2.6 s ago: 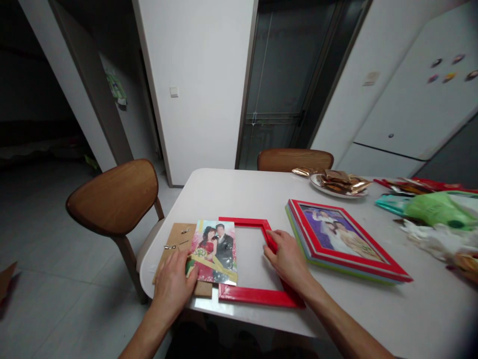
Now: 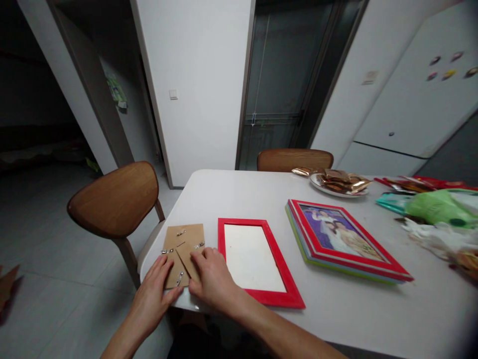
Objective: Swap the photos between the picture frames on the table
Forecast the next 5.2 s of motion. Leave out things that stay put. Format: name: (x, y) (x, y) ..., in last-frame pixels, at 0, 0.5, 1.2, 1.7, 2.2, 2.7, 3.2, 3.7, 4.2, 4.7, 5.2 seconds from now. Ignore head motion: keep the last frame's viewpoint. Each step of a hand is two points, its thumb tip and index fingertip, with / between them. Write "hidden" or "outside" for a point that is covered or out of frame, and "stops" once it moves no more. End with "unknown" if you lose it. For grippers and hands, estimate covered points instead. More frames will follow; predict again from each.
brown backing board with stand: (183, 254) (218, 225) (250, 255) (251, 255) (253, 256) (253, 255) (247, 255) (247, 259) (251, 249) (249, 253) (256, 258)
left hand: (178, 284)/(175, 262) (209, 263)/(210, 232) (239, 281)/(243, 269) (248, 308)/(246, 291) (249, 308)/(246, 292) (245, 305)/(245, 289) (244, 305)/(244, 290) (245, 306)/(243, 291) (245, 305)/(245, 289) (244, 303)/(243, 291) (245, 307)/(244, 287)
right hand: (191, 282)/(191, 258) (247, 256)/(238, 235) (275, 281)/(265, 265) (267, 253)/(266, 251) (271, 248)/(264, 247) (272, 251)/(264, 246) (239, 226)/(241, 230) (233, 239)/(233, 239) (231, 248)/(231, 256) (260, 289)/(246, 289) (269, 282)/(258, 263)

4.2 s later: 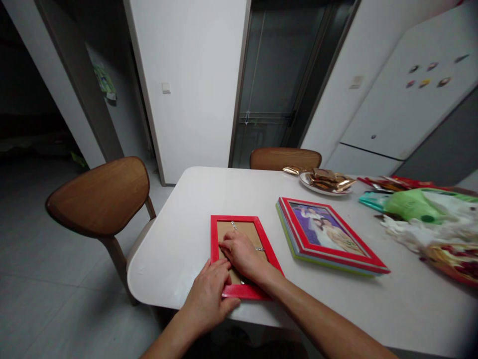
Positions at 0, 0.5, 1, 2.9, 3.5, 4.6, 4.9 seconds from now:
red picture frame: (242, 254) (242, 253) (248, 259) (261, 202) (244, 194) (244, 194) (240, 197)
photo of couple in red dress and dark suit: hidden hidden hidden (259, 199) (243, 193) stops
left hand: (236, 302)/(235, 286) (234, 301)/(234, 288) (235, 304)/(235, 284) (234, 227)/(234, 212) (216, 204)/(208, 192) (224, 176)/(243, 213) (231, 204)/(241, 227)
right hand: (222, 245)/(223, 253) (251, 286)/(237, 286) (259, 279)/(249, 260) (275, 212)/(267, 210) (265, 193)/(272, 177) (265, 175)/(258, 211) (237, 207)/(243, 208)

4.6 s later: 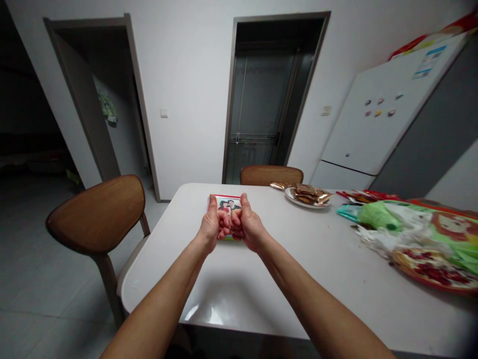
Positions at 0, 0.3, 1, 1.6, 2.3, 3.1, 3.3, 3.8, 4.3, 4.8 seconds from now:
red picture frame: (226, 206) (227, 211) (229, 225) (246, 283) (237, 284) stops
photo of couple in red dress and dark suit: (228, 206) (227, 208) (230, 221) hidden hidden hidden hidden hidden hidden hidden
brown backing board with stand: hidden hidden hidden (245, 277) (235, 277) (235, 276) (234, 276) (235, 277) (234, 270) (233, 271)
left hand: (211, 193)/(227, 223) (219, 217)/(228, 238) (220, 230)/(221, 230) (256, 330)/(270, 298) (249, 341)/(255, 303) (233, 339)/(235, 319) (232, 340)/(233, 322) (233, 336)/(232, 317) (229, 336)/(229, 320) (232, 330)/(227, 289)
right hand: (243, 192)/(239, 222) (225, 220)/(231, 221) (229, 250)/(224, 240) (272, 259)/(261, 245) (260, 274)/(252, 257) (214, 266)/(213, 269) (219, 259)/(219, 260) (230, 252)/(226, 247) (237, 311)/(232, 308) (241, 282)/(235, 265)

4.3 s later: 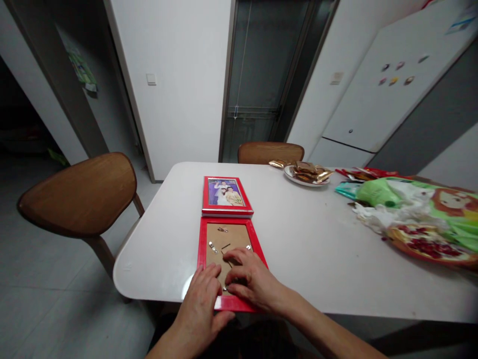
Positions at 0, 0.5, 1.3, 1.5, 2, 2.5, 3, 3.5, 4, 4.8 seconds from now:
red picture frame: (232, 260) (232, 261) (236, 262) (242, 263) (246, 266) (248, 264) stops
photo of couple in red dress and dark suit: hidden hidden (233, 258) (239, 261) (237, 249) (204, 257) (210, 257) (210, 242) (222, 249) (249, 257)
brown backing board with stand: (231, 254) (230, 256) (170, 258) (174, 257) (161, 259) stops
left hand: (224, 313)/(224, 299) (227, 308)/(222, 270) (151, 253)/(147, 240) (166, 257)/(161, 238) (242, 291)/(259, 255) (183, 274)/(181, 255) (195, 287)/(199, 261) (206, 281)/(218, 244) (215, 254)/(211, 238) (231, 301)/(234, 266)
right hand: (232, 290)/(227, 287) (236, 262)/(230, 245) (258, 250)/(255, 232) (264, 248)/(262, 226) (259, 241)/(265, 221) (271, 246)/(268, 232) (253, 247)/(251, 232) (221, 228)/(226, 202) (250, 240)/(250, 225) (263, 232)/(255, 215)

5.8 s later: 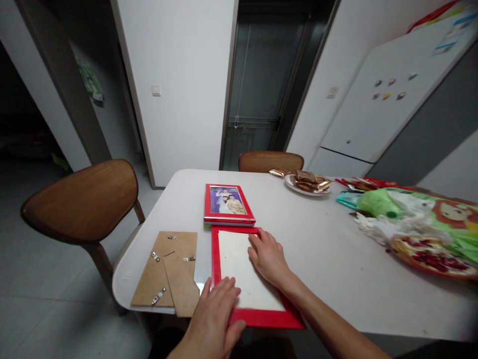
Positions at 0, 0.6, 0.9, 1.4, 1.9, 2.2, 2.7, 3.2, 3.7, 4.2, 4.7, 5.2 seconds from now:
red picture frame: (250, 272) (247, 271) (247, 271) (247, 271) (246, 270) (248, 270) (247, 271) (246, 271) (244, 273) (248, 274) (246, 274) (304, 276)
brown backing board with stand: (169, 268) (169, 270) (168, 272) (242, 272) (249, 266) (251, 265) (251, 268) (249, 268) (244, 270) (243, 271) (247, 271) (347, 268)
left hand: (234, 321)/(241, 291) (156, 308)/(158, 283) (159, 309)/(156, 284) (234, 312)/(235, 288) (242, 320)/(239, 293) (244, 327)/(239, 304) (245, 327)/(239, 307) (243, 329)/(238, 307) (237, 331)/(233, 312) (238, 331)/(235, 311) (243, 339)/(240, 306) (295, 343)/(286, 322)
right hand: (251, 247)/(248, 235) (204, 267)/(202, 250) (175, 305)/(174, 277) (269, 298)/(253, 277) (262, 285)/(253, 270) (264, 263)/(258, 258) (263, 281)/(254, 268) (257, 327)/(244, 297) (234, 268)/(226, 260) (233, 245)/(230, 244) (237, 230)/(239, 233) (289, 271)/(273, 275)

